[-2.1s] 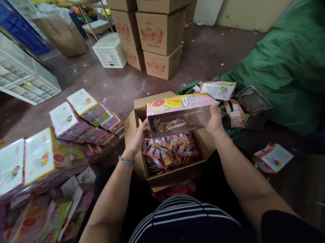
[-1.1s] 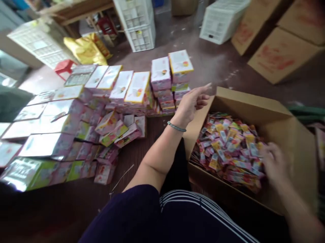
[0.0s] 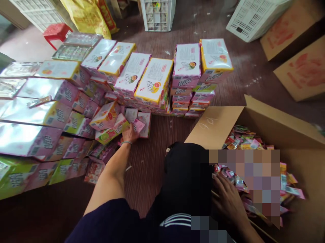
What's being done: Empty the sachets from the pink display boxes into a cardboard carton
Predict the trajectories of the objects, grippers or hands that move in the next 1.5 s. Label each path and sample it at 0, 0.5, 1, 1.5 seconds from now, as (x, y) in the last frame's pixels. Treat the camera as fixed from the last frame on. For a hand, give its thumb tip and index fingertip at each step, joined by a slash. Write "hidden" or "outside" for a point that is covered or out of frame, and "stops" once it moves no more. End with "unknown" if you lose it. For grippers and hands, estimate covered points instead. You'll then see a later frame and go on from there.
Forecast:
pink passion fruit display box: (135, 128) (213, 143) outside outside
left hand: (138, 134)/(132, 127) (191, 132)/(174, 94) outside outside
right hand: (211, 192)/(213, 176) (241, 185)/(233, 172) outside outside

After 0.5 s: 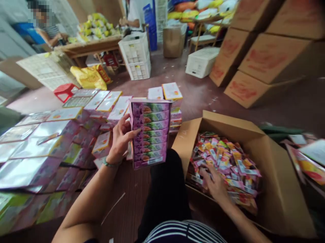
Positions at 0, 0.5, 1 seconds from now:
pink passion fruit display box: (150, 133) (260, 153) (242, 154)
left hand: (141, 130)/(136, 117) (271, 137)/(262, 134) (244, 147)/(242, 133)
right hand: (203, 171)/(200, 165) (285, 146)/(259, 140) (274, 148)/(268, 146)

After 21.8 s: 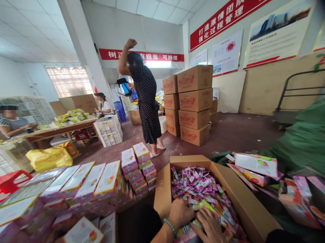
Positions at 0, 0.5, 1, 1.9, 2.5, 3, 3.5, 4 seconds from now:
pink and green display box: (192, 229) (191, 230) (193, 231) (194, 233) (194, 234) (195, 235) stops
right hand: (192, 223)/(194, 216) (193, 225)/(195, 217) (195, 229)/(196, 220) (196, 231)/(197, 222) (197, 232)/(197, 222) (200, 234)/(199, 225) stops

